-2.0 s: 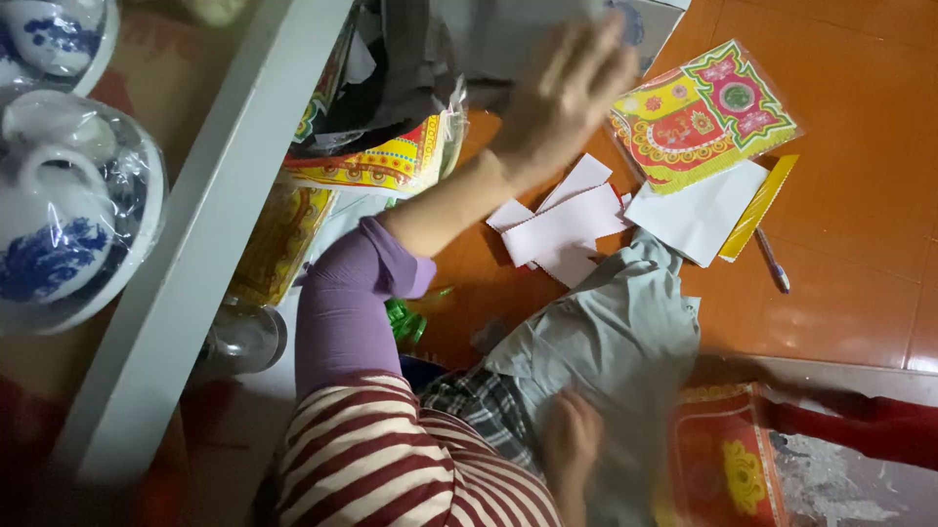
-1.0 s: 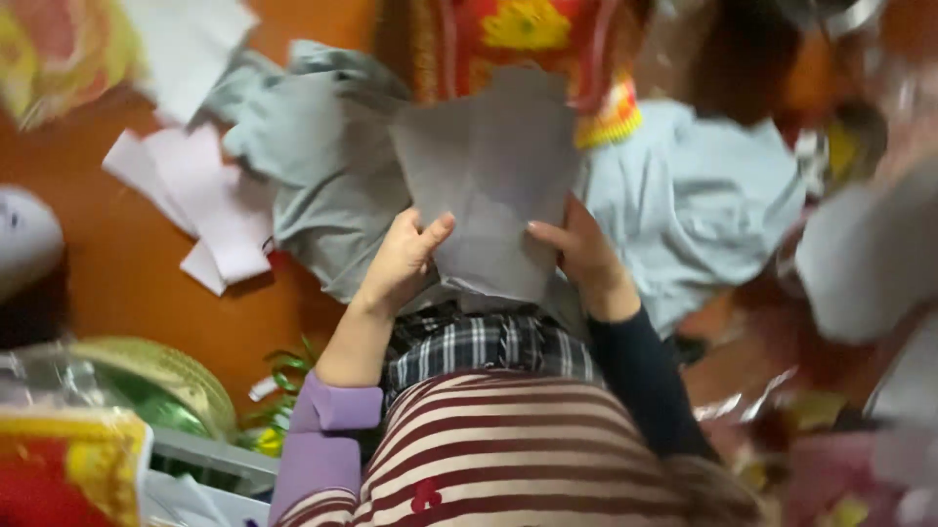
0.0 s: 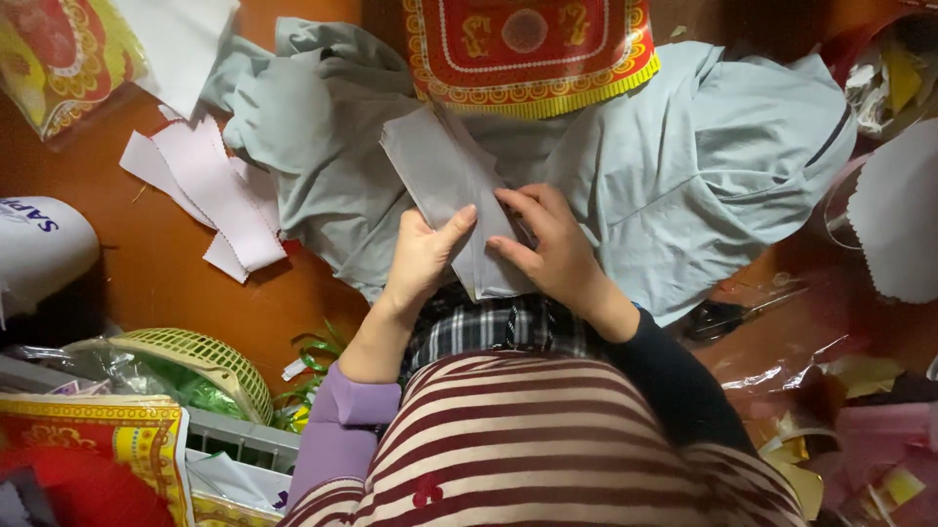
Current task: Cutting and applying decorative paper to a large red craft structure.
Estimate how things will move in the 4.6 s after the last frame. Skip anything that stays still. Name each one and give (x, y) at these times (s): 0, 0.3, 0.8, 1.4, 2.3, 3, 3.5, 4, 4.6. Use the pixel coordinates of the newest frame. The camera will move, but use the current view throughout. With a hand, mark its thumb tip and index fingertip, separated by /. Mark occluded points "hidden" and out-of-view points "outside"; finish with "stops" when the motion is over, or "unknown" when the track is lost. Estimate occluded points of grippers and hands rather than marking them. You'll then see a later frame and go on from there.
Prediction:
grey patterned paper sheet: (457, 202) (459, 201) (483, 208) (562, 173) (384, 335) (393, 294) (368, 277) (340, 282) (406, 218)
folded grey paper sheets: hidden hidden hidden (401, 194) (354, 220) (177, 298) (34, 476) hidden hidden
left hand: (470, 212)/(478, 204) (468, 214)/(478, 207) (486, 226)/(489, 224) (391, 237)/(387, 225) (383, 272)/(337, 243) (158, 342)/(143, 332) outside (336, 191)/(313, 188) (368, 200)/(345, 222)
right hand: (495, 243)/(501, 193) (491, 251)/(500, 195) (495, 249)/(510, 199) (619, 179)/(625, 170) (416, 301)/(394, 274) (434, 286)/(403, 269) (402, 291)/(373, 276) (399, 317)/(365, 317) (431, 227)/(404, 198)

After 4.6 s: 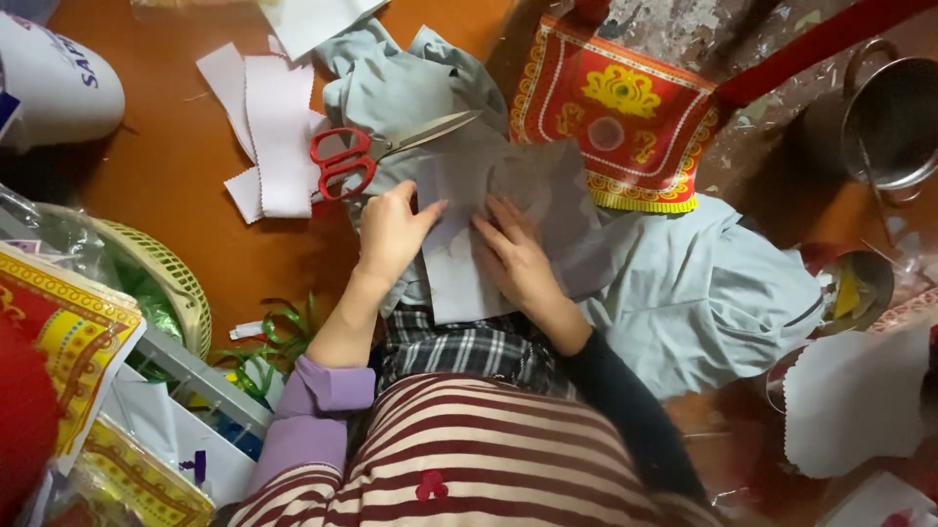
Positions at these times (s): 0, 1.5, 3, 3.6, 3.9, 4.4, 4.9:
grey patterned paper sheet: (506, 231) (515, 255) stops
red and yellow fringed decorative paper panel: (611, 117) (621, 141) (683, 162) (759, 126) (761, 62) (834, 7) outside
left hand: (443, 203)/(412, 210) (347, 177)/(325, 131) (612, 213)/(642, 172) (614, 55)/(627, 38) outside outside outside
right hand: (482, 252)/(477, 218) (735, 136)/(725, 155) (730, 188)/(742, 177) outside outside outside outside

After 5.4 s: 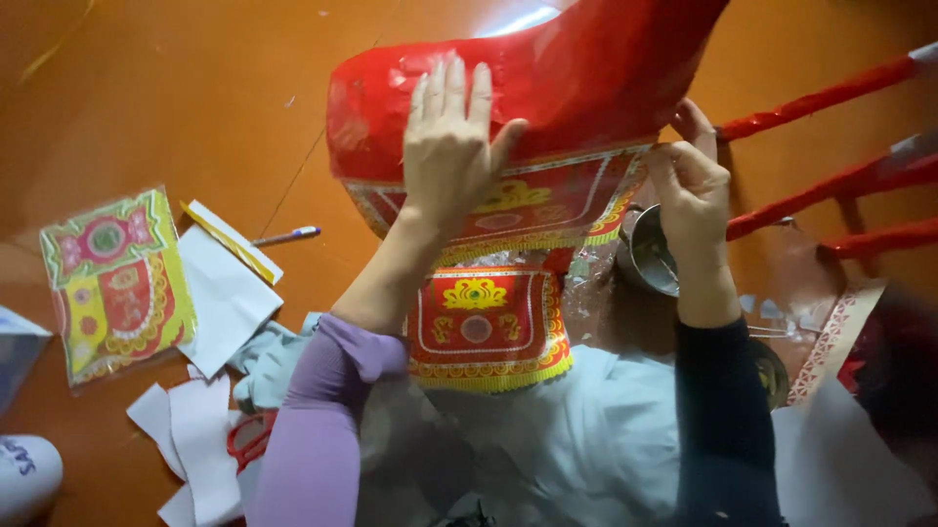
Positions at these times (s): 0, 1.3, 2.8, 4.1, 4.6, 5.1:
red and yellow fringed decorative paper panel: (510, 209) (501, 185) stops
left hand: (522, 122)/(476, 68) (341, 116)/(337, 98) (328, 169)/(298, 95) (416, 233)/(413, 225) (417, 233)/(414, 221) (394, 225)/(382, 197)
right hand: (655, 156)/(650, 163) (596, 157)/(604, 155) (408, 147)/(398, 84) (657, 184)/(653, 178) unknown

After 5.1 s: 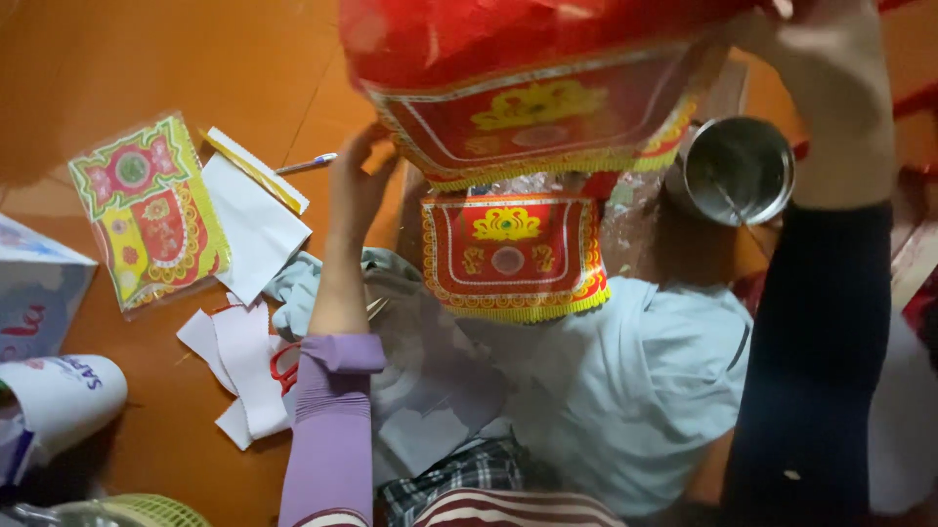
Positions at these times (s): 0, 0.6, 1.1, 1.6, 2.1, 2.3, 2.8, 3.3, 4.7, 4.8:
left hand: (404, 157)/(390, 126) (350, 105)/(312, 36) (353, 103)/(333, 59) (280, 119)/(279, 117) (317, 195)/(308, 169) (268, 229)/(262, 211) (186, 344)/(178, 355) (185, 351)/(203, 363) (270, 259)/(258, 261) (275, 261)/(271, 262)
right hand: (735, 21)/(739, 4) (687, 28)/outside (685, 22)/outside (796, 0)/outside (510, 110)/(485, 74) (509, 105)/(488, 72) (456, 268)/(466, 264) (465, 288)/(470, 285) (495, 300)/(499, 294) (496, 299)/(500, 291)

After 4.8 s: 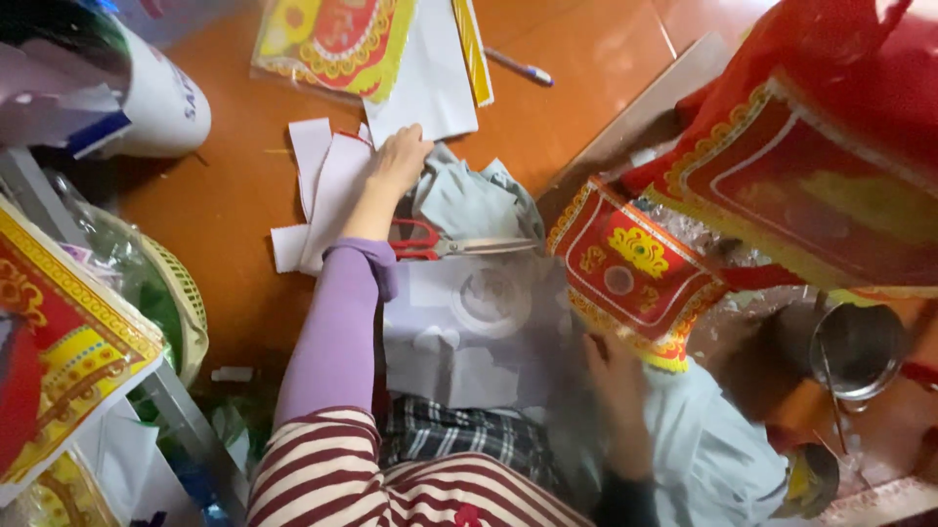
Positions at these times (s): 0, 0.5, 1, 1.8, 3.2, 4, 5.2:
grey patterned paper sheet: (473, 331) (473, 331) (473, 331) (473, 331) (453, 311) (462, 299) (524, 258)
red-handled scissors: (444, 244) (444, 244) (444, 244) (485, 250) (653, 468) stops
left hand: (427, 149)/(422, 147) (421, 183)/(417, 183) (392, 174)/(399, 171) (479, 253)/(480, 227) (361, 283)/(357, 300) (385, 303)/(384, 282) (456, 267)/(464, 258)
right hand: (588, 340)/(593, 334) (566, 340)/(567, 338) (582, 358)/(582, 351) (563, 369)/(562, 363) (551, 329)/(549, 334) (547, 305)/(548, 306) (659, 304)/(665, 284)

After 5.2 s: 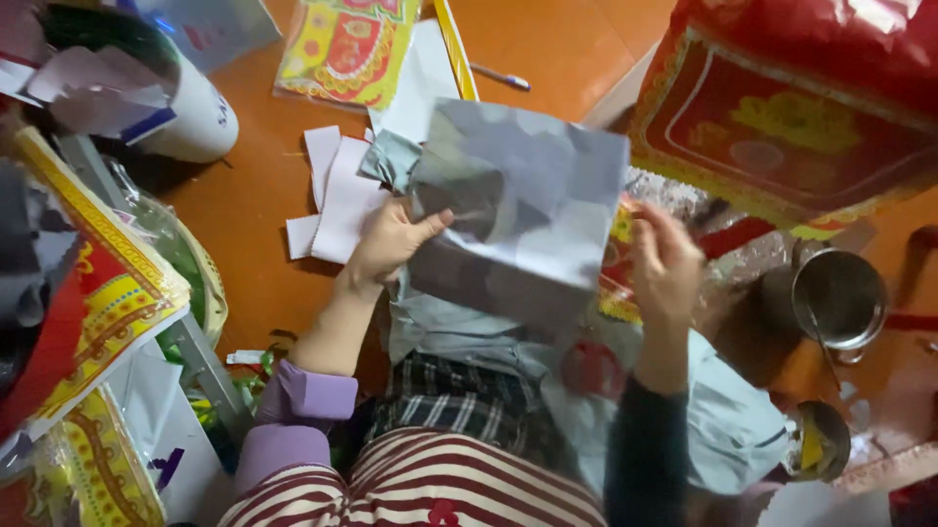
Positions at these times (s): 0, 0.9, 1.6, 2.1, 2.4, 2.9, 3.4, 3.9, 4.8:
grey patterned paper sheet: (516, 212) (479, 230) (464, 270) (480, 274) (478, 273) (516, 274) (543, 285) (531, 303) (495, 238)
left hand: (448, 217)/(455, 210) (402, 235)/(405, 245) (403, 278)/(392, 302) (460, 246)/(455, 212) (495, 252)/(488, 222) (507, 250)/(509, 243) (519, 260)/(519, 258) (519, 302)/(512, 308) (451, 260)/(452, 271)
right hand: (638, 223)/(642, 205) (575, 252)/(580, 263) (530, 296)/(532, 305) (527, 301)/(532, 306) (526, 303)/(532, 309) (566, 294)/(574, 269) (612, 268)/(606, 267) (622, 284)/(615, 289) (600, 265)/(598, 253)

